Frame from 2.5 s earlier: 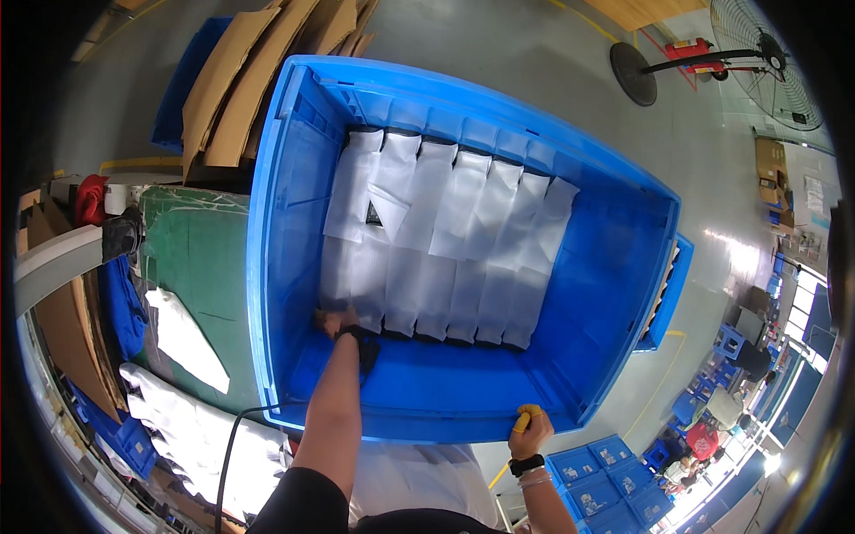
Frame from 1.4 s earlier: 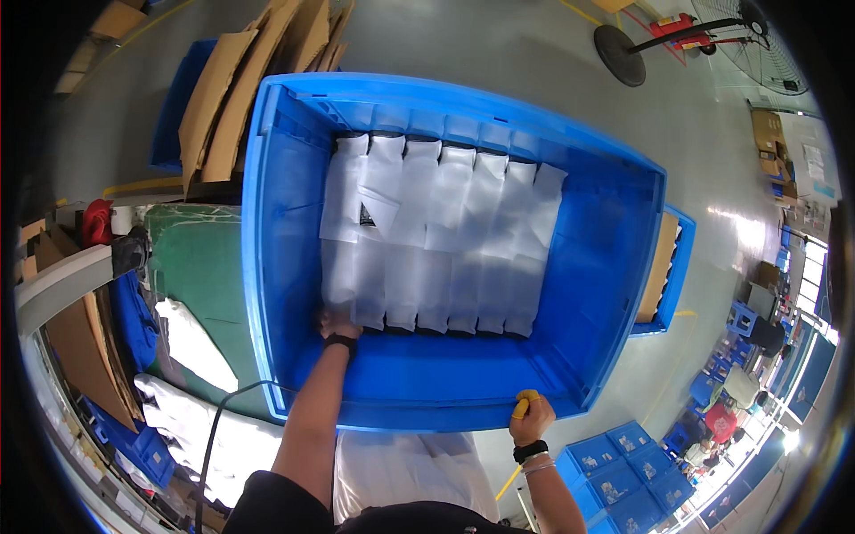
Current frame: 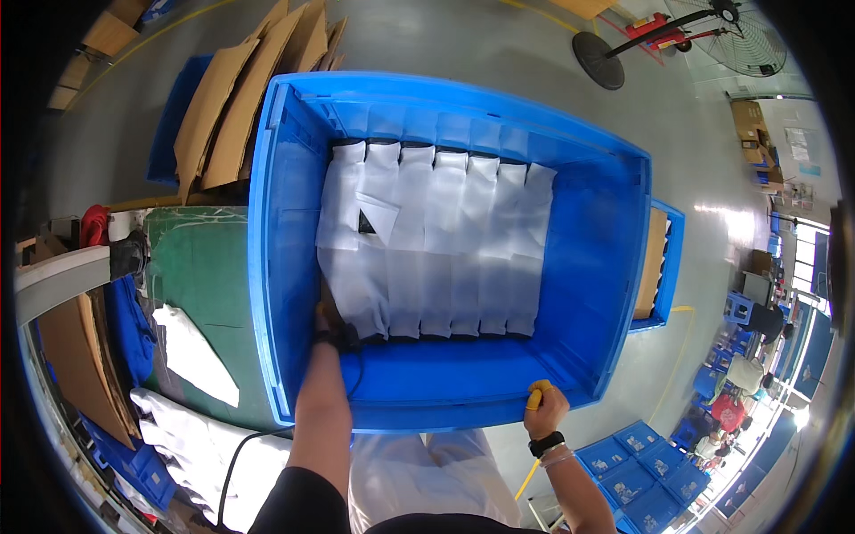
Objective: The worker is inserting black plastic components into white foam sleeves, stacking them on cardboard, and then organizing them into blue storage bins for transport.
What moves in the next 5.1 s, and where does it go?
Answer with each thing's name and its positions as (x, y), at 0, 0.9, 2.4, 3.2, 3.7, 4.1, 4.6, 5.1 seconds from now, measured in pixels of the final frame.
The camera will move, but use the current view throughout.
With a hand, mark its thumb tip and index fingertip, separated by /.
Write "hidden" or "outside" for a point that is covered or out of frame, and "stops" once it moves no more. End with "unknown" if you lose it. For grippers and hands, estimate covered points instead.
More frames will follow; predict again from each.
cardboard layer of foam-sleeved parts: (434, 248) (433, 254) (412, 241) (435, 251) (445, 246) (450, 260) (469, 257) (403, 335)
left hand: (325, 300)/(337, 300) (315, 279)/(331, 289) (318, 290)/(293, 272) (337, 286)/(329, 282) (344, 305)/(338, 291) (332, 317)/(326, 302) (327, 316)/(321, 305) (299, 467)/(285, 443)
right hand: (539, 391)/(536, 391) (369, 334)/(379, 324) (500, 287)/(517, 287) (504, 297)/(520, 280) (545, 313)/(552, 303) (562, 321)/(564, 307) (597, 328)/(599, 309) (602, 355)/(602, 318)

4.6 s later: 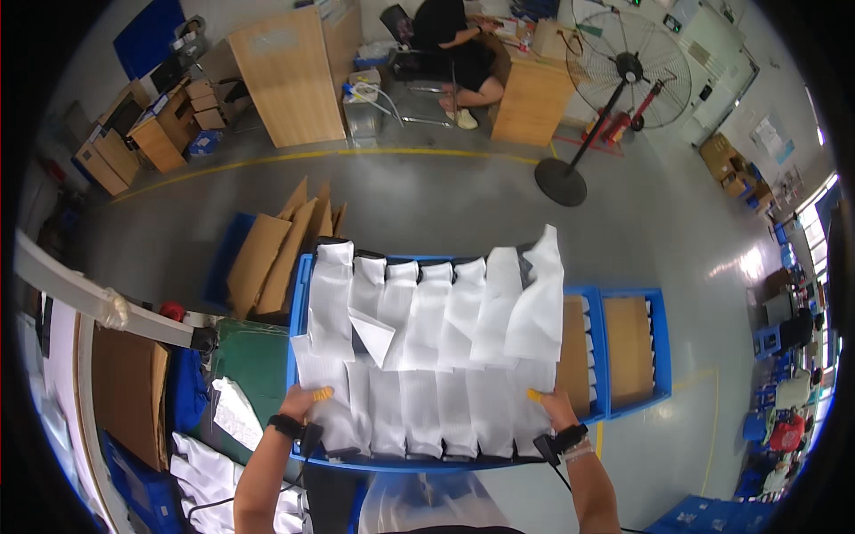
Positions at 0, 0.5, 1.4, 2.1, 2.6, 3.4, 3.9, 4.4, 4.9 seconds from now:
cardboard layer of foam-sleeved parts: (427, 360) (372, 400) (255, 528) (271, 517) (254, 519) (227, 501) stops
cardboard layer of foam-sleeved parts: hidden hidden (388, 389) (388, 389) (388, 389) (421, 366) (418, 366) (428, 372) (424, 371)
left hand: (330, 391)/(327, 387) (296, 482)/(290, 471) outside outside outside (368, 407)/(352, 410) (372, 423)/(348, 422) (373, 436)/(352, 430) (375, 439)/(360, 435)
right hand: (531, 396)/(534, 382) (509, 400)/(506, 376) (271, 486)/(268, 476) (278, 486)/(273, 463) (359, 430)/(358, 421) (485, 444)/(493, 447) (499, 451)/(503, 451) stops

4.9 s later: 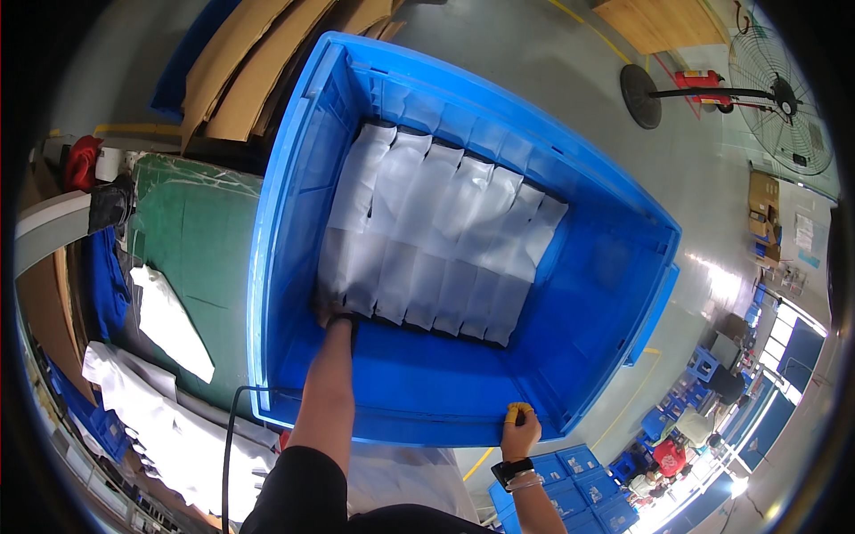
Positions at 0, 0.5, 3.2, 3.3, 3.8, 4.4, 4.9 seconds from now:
cardboard layer of foam-sleeved parts: (434, 242) (433, 239) (420, 238) (442, 244) (434, 245) (419, 232) (423, 229)
left hand: (350, 315)/(330, 303) (344, 312)/(326, 303) (314, 266)/(324, 269) (334, 269)/(330, 274) (346, 281)/(334, 257) (319, 269)/(299, 246) (319, 275)/(292, 251)
right hand: (513, 409)/(515, 408) (511, 408)/(512, 406) (489, 408)/(492, 404) (492, 410)/(494, 408) (489, 409)/(493, 406) (480, 351)/(481, 343) (478, 288)/(494, 288)

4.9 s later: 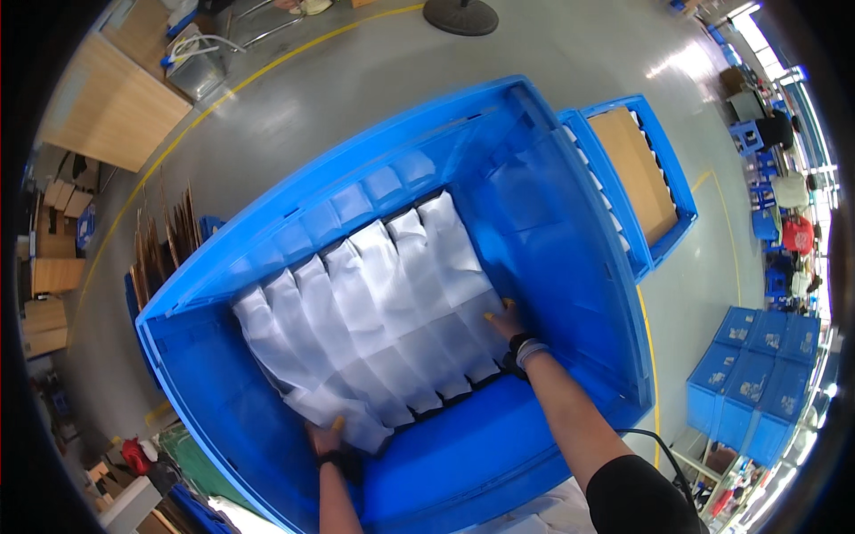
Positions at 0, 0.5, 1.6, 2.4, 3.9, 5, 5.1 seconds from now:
cardboard layer of foam-sleeved parts: (374, 327) (385, 329) (380, 345) (374, 340) (404, 329) (404, 329) (395, 341)
single white foam sleeve: hidden hidden (418, 130) (418, 130) (457, 244) (480, 249) (466, 257)
left hand: (338, 422)/(309, 418) (345, 414)/(332, 407) (334, 435)/(311, 425) (335, 418)/(313, 410) (354, 410)/(334, 402) (344, 419)/(324, 412) (338, 430)/(317, 421)
right hand: (478, 320)/(497, 302) (492, 325)/(508, 306) (529, 328)/(538, 309) (505, 320)/(515, 310) (498, 304)/(508, 286) (491, 302)/(492, 298) (482, 311)/(494, 310)

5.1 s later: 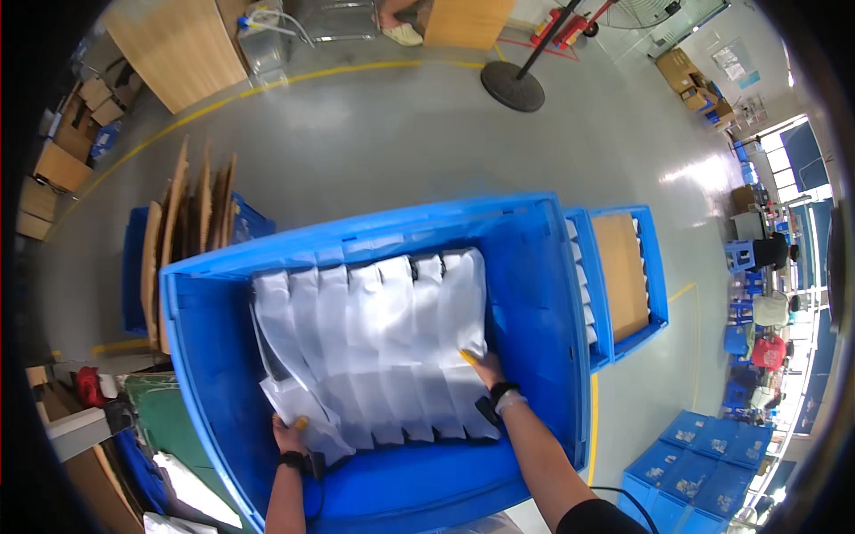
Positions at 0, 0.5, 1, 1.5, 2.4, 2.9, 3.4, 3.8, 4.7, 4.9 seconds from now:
cardboard layer of foam-sleeved parts: (377, 360) (371, 364) (383, 391) (317, 510) outside outside stops
large blue plastic bin: (381, 367) (381, 367) (381, 367) (381, 367) (381, 367) (381, 367) (381, 367) (389, 348) (538, 359) (591, 351)
single white foam sleeve: (462, 307) (489, 290) (531, 300) (520, 380) outside (187, 524) hidden hidden hidden hidden
left hand: (301, 425)/(283, 412) (294, 447)/(272, 431) (276, 460)/(254, 441) outside outside outside outside (311, 477)/(332, 468) (424, 458)/(429, 453) (454, 432)/(451, 433)
right hand: (456, 356)/(466, 357) (483, 353)/(489, 346) (518, 359)/(522, 353) (507, 416)/(503, 387) outside/(230, 517) (301, 520)/(302, 506) (544, 452)/(535, 439) (538, 436)/(538, 418) (587, 465)/(589, 454) (592, 460)/(590, 451)

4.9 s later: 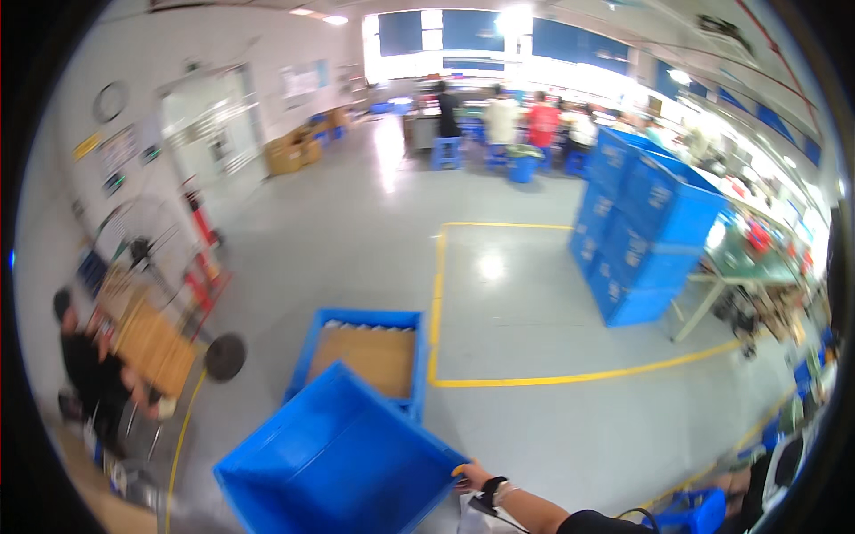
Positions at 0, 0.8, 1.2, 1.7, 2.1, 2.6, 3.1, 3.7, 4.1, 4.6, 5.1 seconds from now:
large blue plastic bin: (341, 461) (428, 358) (465, 320) (504, 295) (552, 266) (584, 268) (583, 282) stops
left hand: outside (382, 448)/(388, 451) (406, 383)/(402, 391) (440, 330)/(442, 337) (500, 277)/(495, 279) (547, 261)/(544, 267) (539, 273)/(536, 279) (528, 261)/(524, 267) (527, 280)/(530, 281) (581, 300)/(577, 302) (560, 270)/(559, 270)
right hand: (459, 474)/(467, 463) (516, 428)/(519, 427) (524, 405)/(524, 407) (541, 378)/(543, 379) (570, 343)/(573, 345) (577, 322)/(576, 323) (562, 324)/(562, 328) (512, 337)/(510, 343) (547, 339)/(547, 343) (476, 374)/(474, 377) (542, 361)/(542, 366)

